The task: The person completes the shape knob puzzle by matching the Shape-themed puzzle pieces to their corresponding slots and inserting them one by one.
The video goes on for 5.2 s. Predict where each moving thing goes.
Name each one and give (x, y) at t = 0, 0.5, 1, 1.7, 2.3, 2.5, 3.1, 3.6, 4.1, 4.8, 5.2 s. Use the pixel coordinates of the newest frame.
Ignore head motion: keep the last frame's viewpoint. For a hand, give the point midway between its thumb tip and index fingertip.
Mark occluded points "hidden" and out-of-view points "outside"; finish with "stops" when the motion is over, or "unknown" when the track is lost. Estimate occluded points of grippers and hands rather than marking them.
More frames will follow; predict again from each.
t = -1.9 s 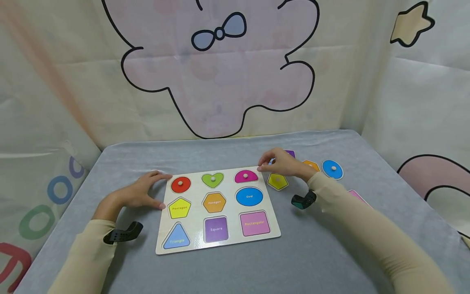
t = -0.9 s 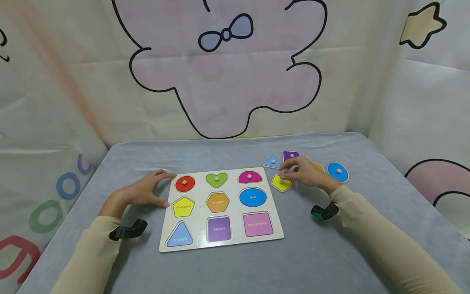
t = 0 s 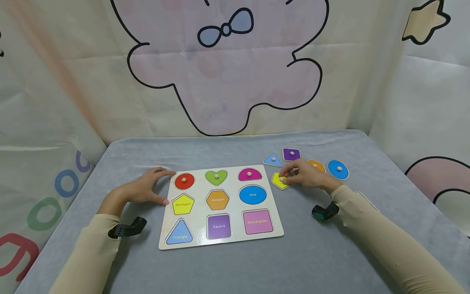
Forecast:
yellow pentagon puzzle piece: (281, 180) (282, 179) (273, 173) (259, 178) (245, 185) (238, 189) (217, 197) (200, 199) (184, 203) stops
right hand: (285, 180) (286, 179) (277, 174) (264, 178) (248, 185) (241, 190) (220, 199) (203, 200) (187, 204) (183, 204) (183, 205)

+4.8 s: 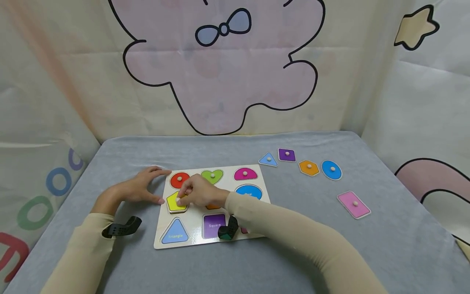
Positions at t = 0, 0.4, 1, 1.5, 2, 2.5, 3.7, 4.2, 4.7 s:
right hand: (179, 204) (179, 205) (178, 205) (179, 205) (179, 205) (179, 204) (228, 177) (243, 171) (265, 156)

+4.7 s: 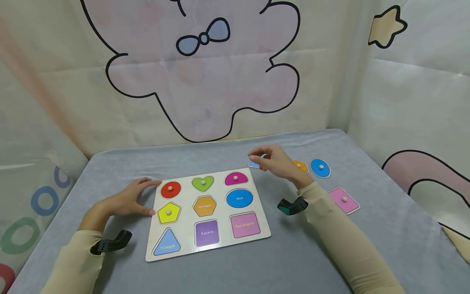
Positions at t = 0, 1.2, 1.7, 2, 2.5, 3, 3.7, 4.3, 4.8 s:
orange hexagon puzzle piece: (299, 167) (299, 167) (297, 168) (296, 168) (294, 167) (287, 163) (273, 159) (254, 163) (234, 170)
right hand: (253, 158) (297, 163) (301, 167) (302, 167) (298, 167) (293, 163) (280, 159) (259, 163) (239, 170)

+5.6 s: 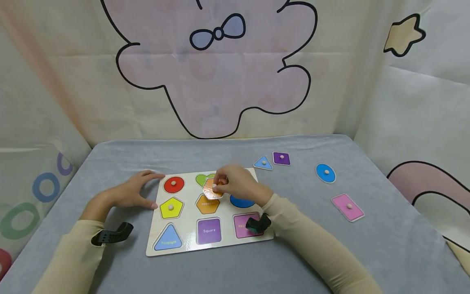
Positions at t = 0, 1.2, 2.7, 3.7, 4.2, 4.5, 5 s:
orange hexagon puzzle piece: (213, 189) (207, 204) stops
right hand: (218, 189) (210, 204) (212, 205) (233, 166) (262, 161) (277, 158) (302, 153)

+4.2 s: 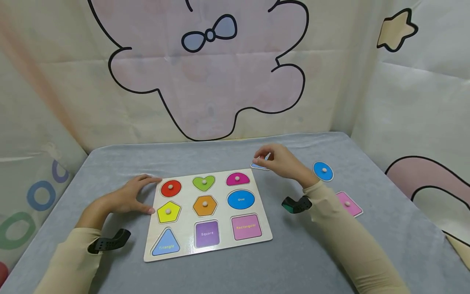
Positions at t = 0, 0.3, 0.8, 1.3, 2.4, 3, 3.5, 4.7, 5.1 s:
blue oval puzzle piece: (323, 171) (323, 171) (323, 171) (323, 171) (322, 171) (316, 163) (313, 161) (297, 161) (286, 163)
right hand: (257, 162) (273, 158) (297, 152) (318, 156) (330, 173) (323, 165) (320, 162) (303, 161) (292, 163)

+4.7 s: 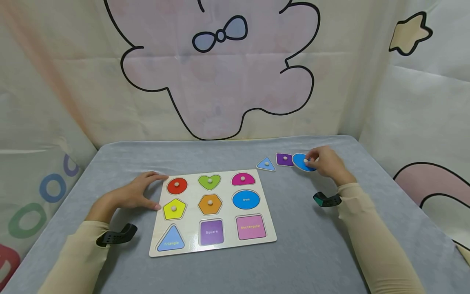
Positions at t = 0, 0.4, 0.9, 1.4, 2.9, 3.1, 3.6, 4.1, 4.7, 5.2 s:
blue oval puzzle piece: (304, 163) (293, 164) (279, 170) (266, 177) (245, 198) stops
right hand: (310, 163) (299, 165) (285, 170) (271, 177) (249, 198) stops

